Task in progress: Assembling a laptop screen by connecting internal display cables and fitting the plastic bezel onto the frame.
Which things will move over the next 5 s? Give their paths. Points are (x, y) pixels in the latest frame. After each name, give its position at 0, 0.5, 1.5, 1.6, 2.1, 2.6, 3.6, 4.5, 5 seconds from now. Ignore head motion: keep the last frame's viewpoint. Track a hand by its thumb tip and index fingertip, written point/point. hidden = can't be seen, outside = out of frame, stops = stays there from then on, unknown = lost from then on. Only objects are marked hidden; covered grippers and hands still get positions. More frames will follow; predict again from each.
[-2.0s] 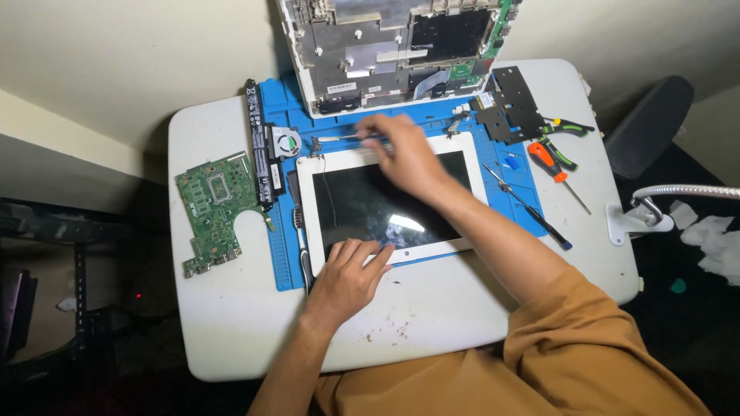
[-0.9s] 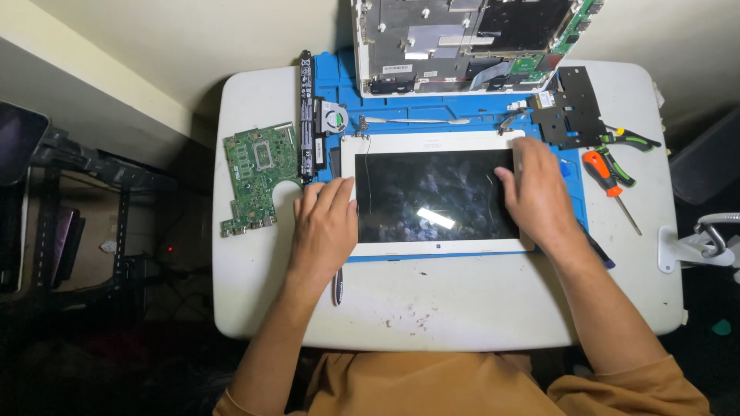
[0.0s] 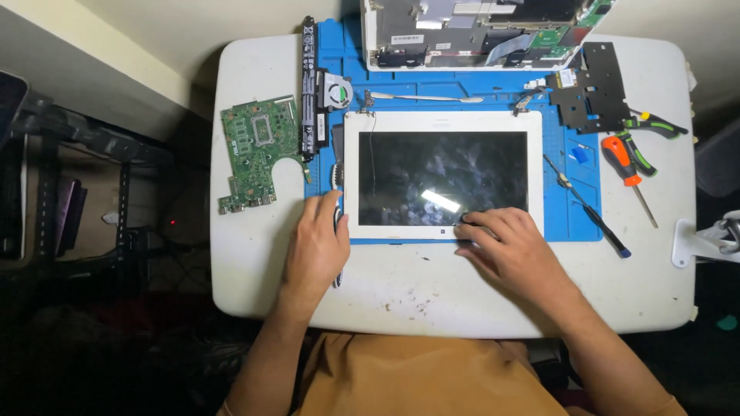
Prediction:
laptop screen assembly with white bezel: (443, 177) (444, 176) (454, 175) (456, 173) (459, 165) (458, 161) (454, 159) (451, 164) (459, 165)
left hand: (340, 214)/(337, 192) (343, 216)/(345, 198) (366, 228)/(359, 218) (362, 223)/(364, 224) (386, 212)/(396, 210) (413, 201)/(429, 202) (438, 199)/(452, 202) (521, 206)/(533, 211) (524, 207)/(531, 216)
right hand: (459, 249)/(457, 228) (468, 243)/(481, 203) (514, 233)/(544, 202) (525, 224)/(539, 210) (536, 211)/(540, 217) (505, 208)/(501, 200) (547, 208)/(544, 206) (544, 212)/(556, 207) (600, 238)/(588, 190)

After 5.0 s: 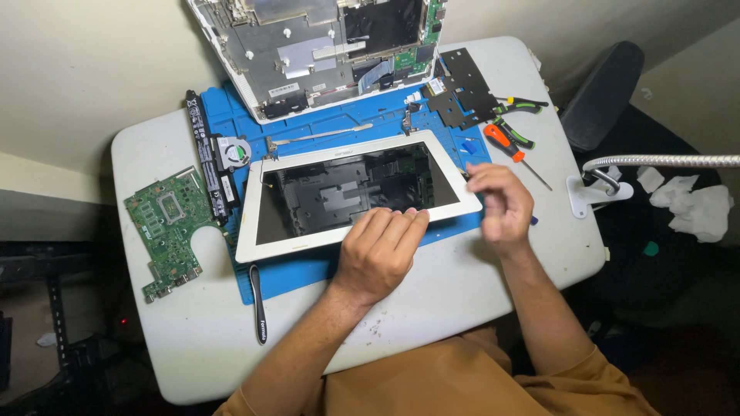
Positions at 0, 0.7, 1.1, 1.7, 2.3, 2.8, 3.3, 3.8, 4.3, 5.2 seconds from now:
laptop screen assembly with white bezel: (354, 191) (360, 198) (376, 192) (382, 189) (382, 183) (385, 179) (379, 180) (379, 195) (374, 206) (335, 180)
left hand: (415, 213)/(424, 218) (257, 247)/(260, 247) (281, 264)/(280, 276) (289, 260)/(281, 271) (276, 256)/(285, 256) (269, 243)/(279, 253) (258, 232)/(267, 251) (252, 223)/(254, 251) (238, 217)/(245, 241) (229, 227)/(244, 219)
right hand: (489, 219)/(473, 179) (455, 181)/(445, 180) (471, 189)/(453, 173) (481, 180)/(462, 160) (481, 185)/(463, 158) (481, 186)/(463, 159) (475, 191)/(458, 163) (475, 195)/(458, 169) (468, 199)/(454, 168) (263, 207)/(247, 181)

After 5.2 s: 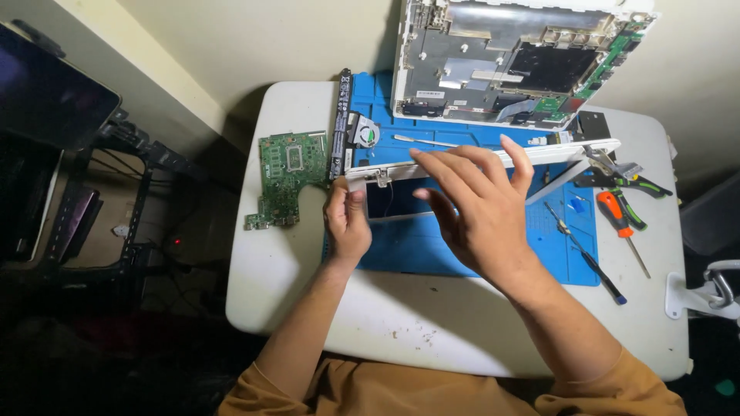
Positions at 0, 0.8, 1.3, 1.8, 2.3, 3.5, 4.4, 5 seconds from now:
laptop screen assembly with white bezel: (474, 185) (482, 189) (483, 195) (489, 199) (488, 196) (477, 182) (466, 192) (491, 194)
left hand: (354, 192)/(362, 190) (352, 185)/(367, 184) (361, 195)/(374, 187) (373, 194)/(353, 214) (369, 190)/(368, 203) (361, 199)/(358, 198) (431, 169)/(427, 180) (497, 191)/(496, 169)
right hand: (420, 182)/(417, 157) (399, 175)/(399, 179) (403, 182)/(390, 186) (406, 191)/(392, 194) (409, 188)/(390, 189) (391, 174)/(392, 172) (473, 172)/(472, 173) (619, 164)/(608, 141)

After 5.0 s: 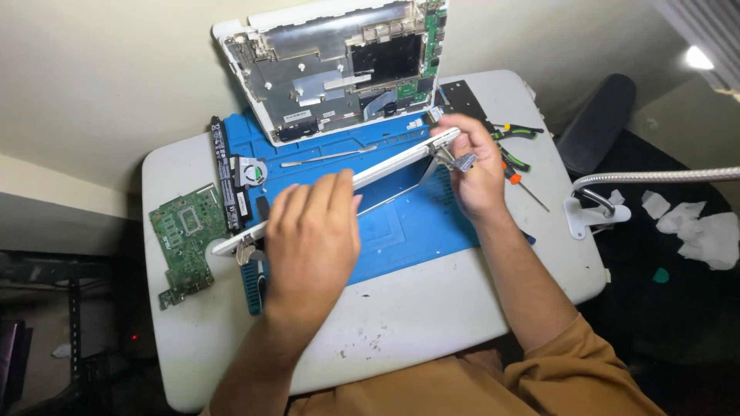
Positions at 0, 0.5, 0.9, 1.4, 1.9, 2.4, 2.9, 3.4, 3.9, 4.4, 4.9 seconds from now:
laptop screen assembly with white bezel: (358, 196) (341, 210) (337, 210) (329, 207) (329, 209) (332, 207) (343, 199) (336, 196) (372, 246) (371, 243) (365, 236)
left hand: (353, 194)/(344, 175) (424, 155)/(415, 158) (420, 151)/(410, 154) (417, 143)/(406, 146) (414, 142)/(401, 143) (417, 144)/(403, 145) (214, 296)/(183, 256) (233, 227)/(236, 221) (285, 250)/(272, 236) (291, 246)/(273, 236) (288, 244)/(273, 228)
right hand: (460, 130)/(448, 112) (449, 135)/(438, 133) (433, 149)/(430, 139) (427, 165)/(427, 160) (423, 178)/(430, 180) (436, 154)/(432, 145) (435, 166)/(431, 160) (437, 171)/(432, 146) (458, 224)/(459, 212) (447, 223)/(457, 207) (444, 216)/(450, 205)

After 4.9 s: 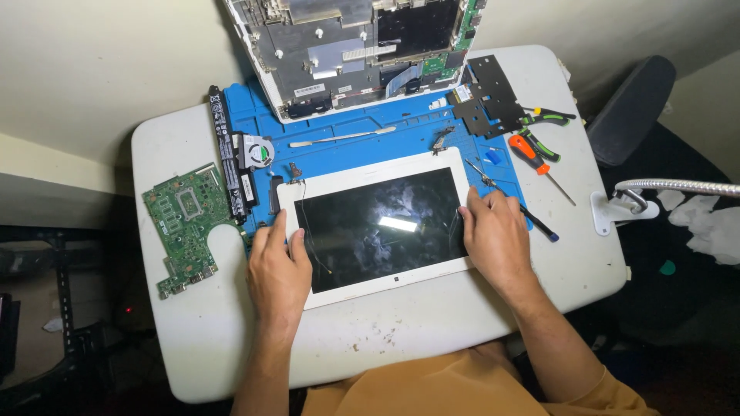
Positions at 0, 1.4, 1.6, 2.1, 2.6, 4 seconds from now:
left hand: (297, 233)/(281, 215) (372, 219)/(359, 184) (372, 219)/(359, 185) (354, 263)/(358, 232) (294, 188)/(295, 160) (310, 212)/(303, 202)
right hand: (465, 208)/(471, 195) (436, 151)/(443, 157) (427, 169)/(433, 163) (436, 188)/(437, 170) (325, 238)/(307, 212) (340, 186)/(343, 164)

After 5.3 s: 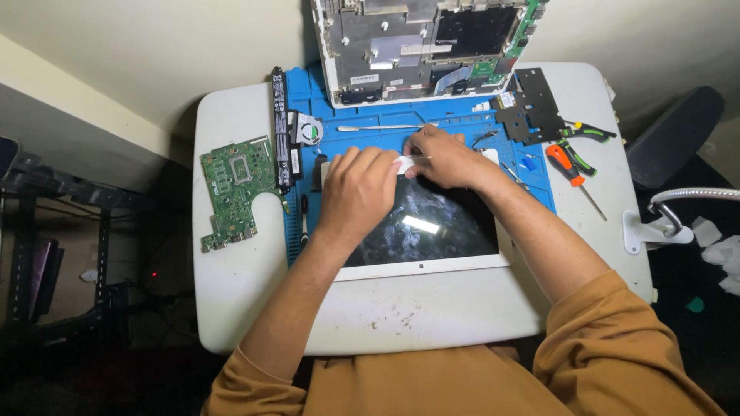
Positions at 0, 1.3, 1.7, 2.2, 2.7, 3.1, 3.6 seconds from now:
laptop screen assembly with white bezel: (413, 217) (421, 222) (422, 224) (426, 223) (426, 222) (427, 221) (427, 215)
left hand: (397, 164)/(393, 157) (401, 186)/(396, 182) (401, 183)/(404, 180) (426, 173)/(415, 181) (396, 176)/(388, 184) (397, 176)/(396, 180) (398, 172)/(394, 179)
right hand: (406, 176)/(413, 155) (432, 177)/(441, 177) (451, 174)/(451, 170) (452, 171)/(453, 166) (422, 174)/(432, 170) (443, 176)/(452, 167) (459, 160)/(456, 159)

